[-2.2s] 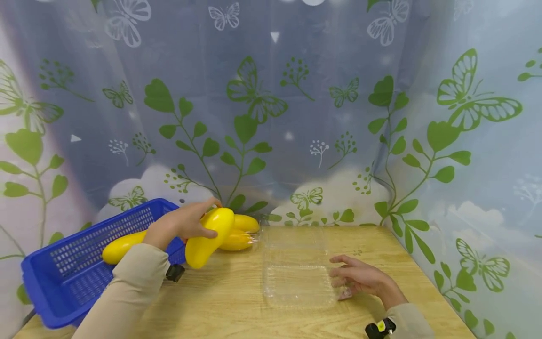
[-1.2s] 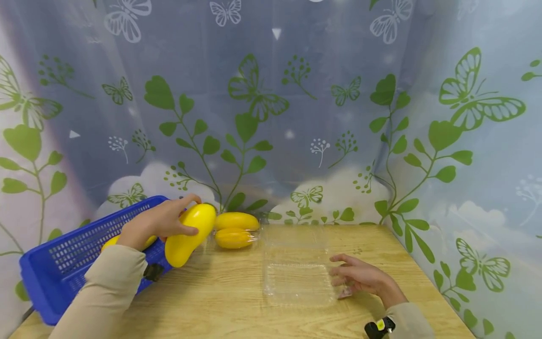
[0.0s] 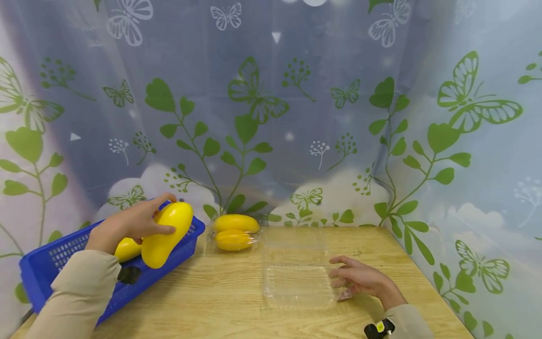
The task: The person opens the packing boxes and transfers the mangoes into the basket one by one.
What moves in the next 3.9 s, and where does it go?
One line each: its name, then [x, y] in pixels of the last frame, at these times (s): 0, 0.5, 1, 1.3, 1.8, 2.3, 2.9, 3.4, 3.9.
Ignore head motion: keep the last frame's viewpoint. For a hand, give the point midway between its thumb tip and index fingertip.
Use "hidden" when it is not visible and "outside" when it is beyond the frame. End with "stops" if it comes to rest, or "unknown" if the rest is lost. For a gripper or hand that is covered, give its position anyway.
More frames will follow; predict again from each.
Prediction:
yellow mango: [167, 234] [157, 233] [147, 233] [141, 233] [130, 234] [117, 236] [109, 238] [102, 240] [95, 245]
left hand: [184, 215] [174, 213] [163, 212] [157, 212] [148, 212] [134, 213] [127, 215] [121, 217] [114, 221]

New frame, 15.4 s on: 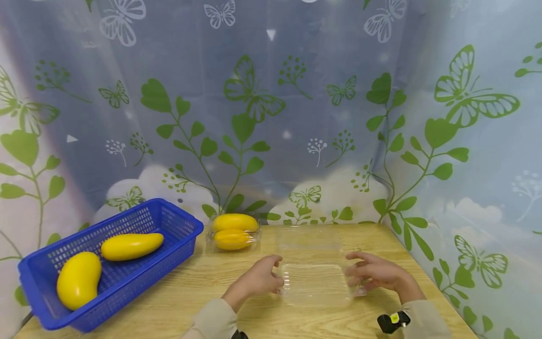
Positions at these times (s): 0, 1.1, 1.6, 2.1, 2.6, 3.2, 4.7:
empty clear plastic clamshell box: [312, 266] [342, 265] [355, 265] [360, 265] stops
left hand: [282, 264] [312, 262] [325, 262] [332, 262] [336, 262] [339, 260] [319, 251]
right hand: [345, 259] [376, 261] [388, 262] [396, 261] [396, 262] [394, 257] unknown

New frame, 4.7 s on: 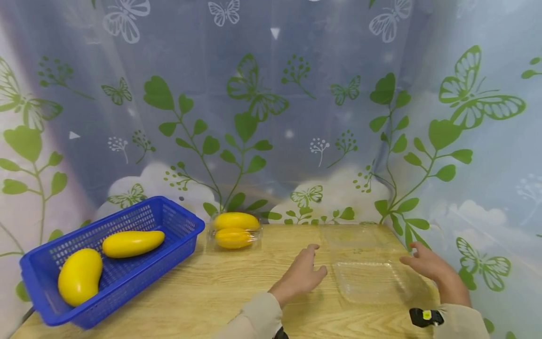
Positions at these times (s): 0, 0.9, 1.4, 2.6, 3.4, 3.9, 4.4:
clear plastic box of mangoes: [235, 231] [235, 231] [235, 231] [235, 231] [239, 237] [242, 242] [246, 248]
left hand: [321, 251] [244, 230] [227, 227] [228, 224] [232, 231] [234, 237] [237, 245]

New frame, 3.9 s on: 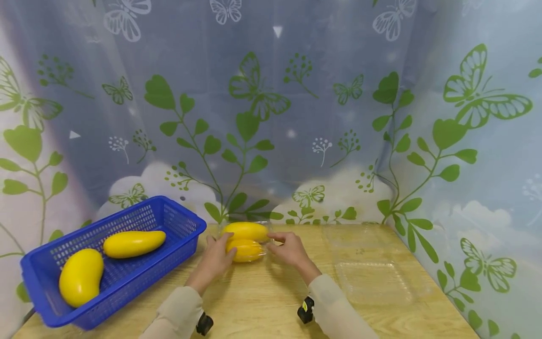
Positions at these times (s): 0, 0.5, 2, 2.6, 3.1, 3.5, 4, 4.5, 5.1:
clear plastic box of mangoes: [244, 242] [248, 248] [256, 263] stops
left hand: [236, 237] [239, 245] [247, 262] stops
right hand: [267, 237] [271, 244] [280, 261] [283, 260] [276, 255] [270, 260] [269, 258] [271, 265] [275, 260]

